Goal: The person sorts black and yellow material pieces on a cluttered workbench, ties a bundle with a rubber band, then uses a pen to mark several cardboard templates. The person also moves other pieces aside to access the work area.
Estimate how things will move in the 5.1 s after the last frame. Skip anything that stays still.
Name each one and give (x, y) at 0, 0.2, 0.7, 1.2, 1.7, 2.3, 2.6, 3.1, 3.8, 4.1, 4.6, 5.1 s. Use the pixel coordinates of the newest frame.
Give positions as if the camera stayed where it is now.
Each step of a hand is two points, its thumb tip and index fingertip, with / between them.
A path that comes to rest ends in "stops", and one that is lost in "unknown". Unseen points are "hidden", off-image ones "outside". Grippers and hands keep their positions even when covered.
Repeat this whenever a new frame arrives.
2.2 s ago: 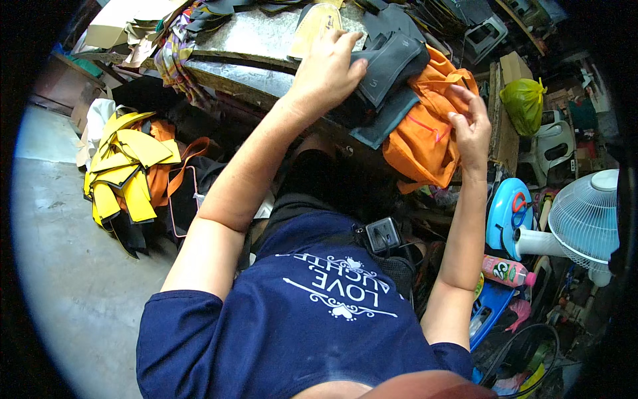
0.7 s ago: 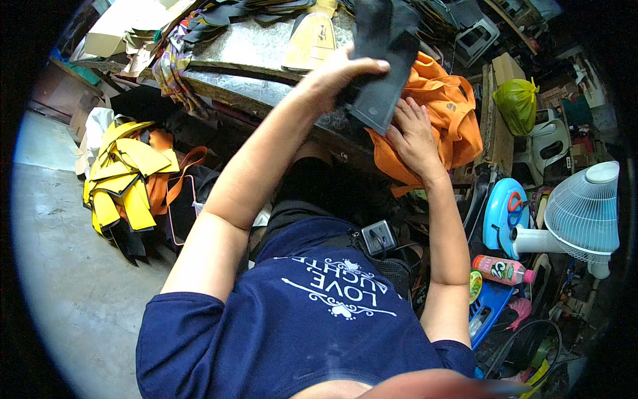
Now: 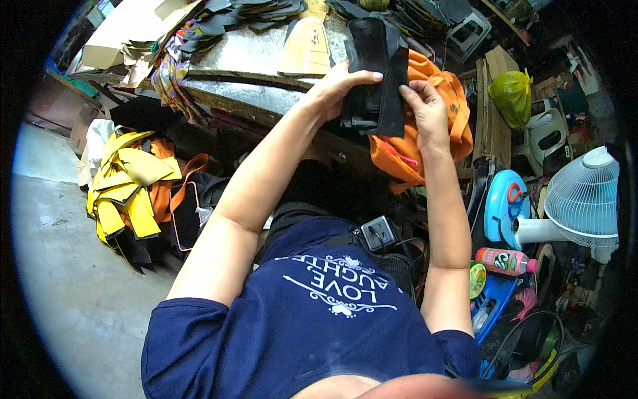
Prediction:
black material piece: (392, 95) (431, 84) (424, 97) (421, 84) (422, 90) (422, 90) (422, 90) (422, 90) (422, 90) (422, 90) (422, 90) hidden
black material piece: hidden hidden (378, 68) (378, 68) (378, 70) (378, 68) (377, 68) (473, 61) hidden hidden hidden hidden
black material piece: hidden hidden hidden hidden hidden hidden hidden hidden hidden (384, 74) (397, 73) (419, 90)
left hand: (382, 78)/(377, 68) (380, 76)/(379, 67) (377, 78)/(372, 67) (376, 75)/(370, 64) (366, 65)/(368, 66) (359, 57)/(379, 67) (360, 56)/(375, 65) (359, 62)/(376, 72) (377, 75)/(373, 61) stops
right hand: (402, 85)/(405, 84) (445, 76)/(453, 70) (443, 87)/(457, 76) (427, 64)/(438, 57) (454, 69)/(448, 62) (374, 77)/(394, 52) (379, 68)/(391, 58) (484, 58)/(484, 51) (384, 69)/(398, 61) (393, 71)/(406, 59) (410, 67)/(416, 53) (435, 86)/(442, 71)

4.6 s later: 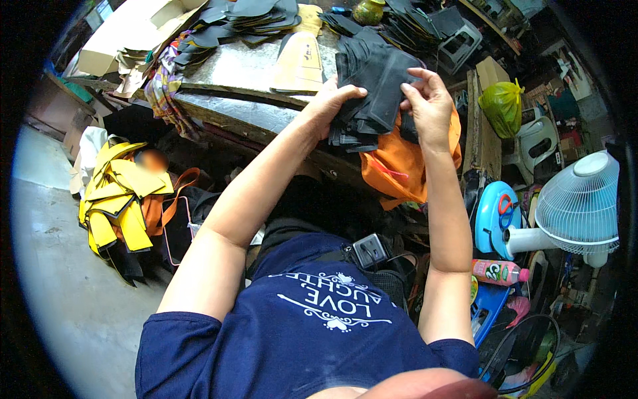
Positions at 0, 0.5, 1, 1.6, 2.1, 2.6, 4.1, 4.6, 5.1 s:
black material piece: (389, 90) (410, 106) hidden hidden (411, 107) hidden hidden hidden hidden
black material piece: hidden hidden hidden (365, 81) (449, 94) hidden hidden hidden hidden
black material piece: hidden hidden hidden hidden hidden (377, 91) (383, 90) (412, 108) hidden
left hand: (366, 89)/(362, 78) (365, 89)/(365, 79) (363, 77)/(370, 80) (349, 71)/(367, 78) (366, 85)/(366, 76) (368, 94)/(369, 79) (364, 84)/(369, 80) stops
right hand: (402, 84)/(408, 69) (426, 102)/(434, 87) (369, 93)/(390, 74) (374, 85)/(379, 80) (463, 84)/(468, 67) (382, 86)/(390, 73) (387, 83)/(397, 78) (424, 95)/(436, 85) (393, 95)/(401, 99)

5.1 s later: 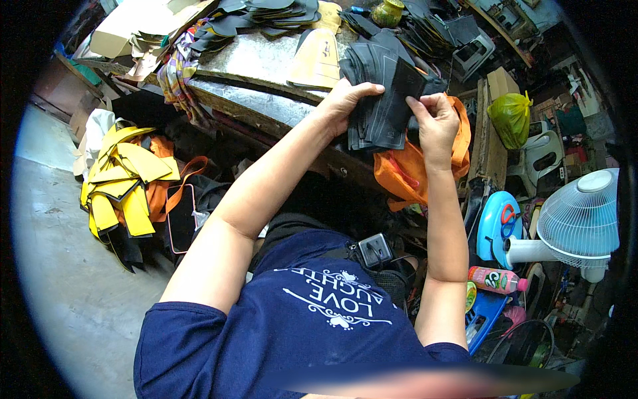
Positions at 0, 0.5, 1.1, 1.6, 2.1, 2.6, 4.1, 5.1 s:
black material piece: (397, 102) (425, 110) hidden hidden hidden hidden hidden hidden
black material piece: hidden (388, 98) (389, 99) (423, 98) (423, 110) (422, 112) hidden hidden
right hand: (408, 98)/(416, 103) (440, 94)/(451, 83) (402, 96)/(405, 92) (434, 100)/(438, 87) (430, 110)/(438, 102) (450, 106)/(457, 103) (430, 91)/(433, 91) (430, 100)/(433, 91)

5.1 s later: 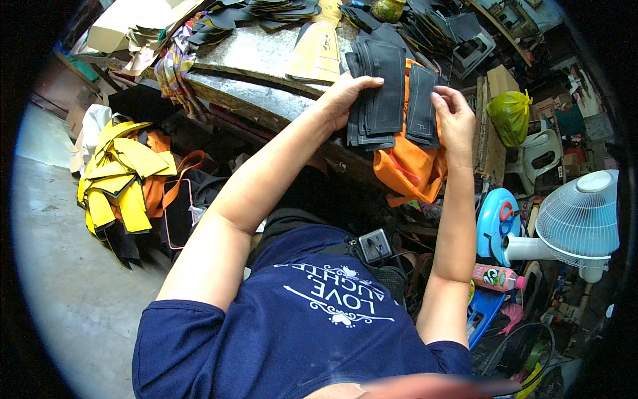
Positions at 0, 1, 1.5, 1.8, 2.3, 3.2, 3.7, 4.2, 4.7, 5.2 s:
black material piece: (422, 103) (421, 89) (421, 82) (421, 82) hidden hidden hidden hidden hidden hidden
black material piece: (385, 90) (402, 95) (438, 99) (486, 87) hidden hidden hidden hidden hidden hidden
left hand: (382, 82)/(384, 80) (384, 85)/(385, 80) (367, 67)/(389, 79) (376, 73)/(384, 78) (388, 79)/(388, 73) (382, 70)/(391, 77) (385, 82)/(380, 76) (385, 79)/(378, 74) (381, 72)/(381, 76) (371, 64)/(384, 71)
right hand: (431, 95)/(434, 87) (410, 91)/(418, 90) (446, 96)/(457, 84) (492, 97)/(507, 91) (407, 95)/(417, 78) (398, 91)/(401, 76) (383, 104)/(400, 70) (420, 101)/(435, 109) (437, 105)/(454, 91) (387, 90)/(397, 68)

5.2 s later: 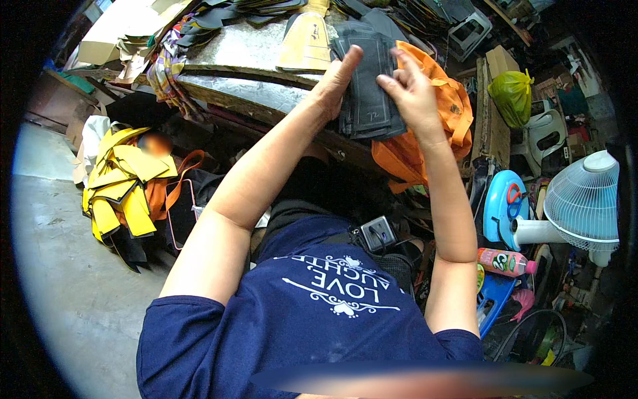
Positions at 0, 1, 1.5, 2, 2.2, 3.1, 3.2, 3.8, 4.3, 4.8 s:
stack of black material pieces: (369, 85) (366, 88) (361, 83) (394, 88) (423, 131) (410, 111) (410, 112) (407, 109) (401, 108) (401, 114)
orange fabric bag: (424, 125) (424, 125) (424, 125) (409, 139) (377, 75) (406, 118) (407, 118) (419, 116) stops
left hand: (361, 48)/(376, 56) (349, 40)/(373, 51) (362, 56)/(373, 66) (411, 92)/(415, 74) (437, 103)/(439, 100) (425, 101)/(404, 78) (426, 103)/(403, 78) (418, 99)/(391, 76) (385, 103)/(391, 72) (381, 92)/(404, 61)
right hand: (380, 73)/(389, 51) (401, 51)/(398, 55) (401, 94)/(394, 74) (418, 81)/(419, 82) (422, 79)/(416, 78) (439, 101)/(430, 98) (437, 104)/(430, 104) (438, 108)/(432, 114) (426, 109)/(412, 92) (417, 111)/(415, 88)

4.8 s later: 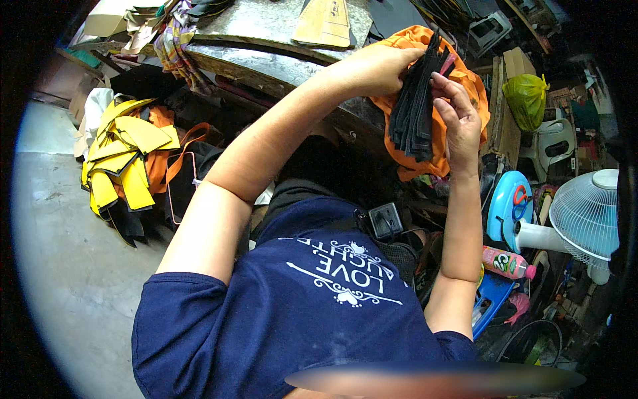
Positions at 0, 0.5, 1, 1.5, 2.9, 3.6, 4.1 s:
stack of black material pieces: (419, 100) (421, 98) (416, 91) (418, 93) (404, 99) (398, 85) (418, 93)
pink tying band: (448, 64) (448, 64) (448, 64) (456, 89) (478, 68) (462, 101) (466, 111)
left hand: (399, 76)/(426, 47) (407, 94)/(434, 51) (394, 70)/(404, 46) (438, 98)/(394, 65) (387, 56)/(400, 62) (389, 67)/(389, 63) (404, 63)/(408, 59)
right hand: (436, 99)/(435, 75) (412, 100)/(434, 77) (418, 104)/(435, 74) (443, 116)/(441, 94) (454, 87)/(457, 63) (447, 88)/(443, 85) (444, 88)/(442, 84)

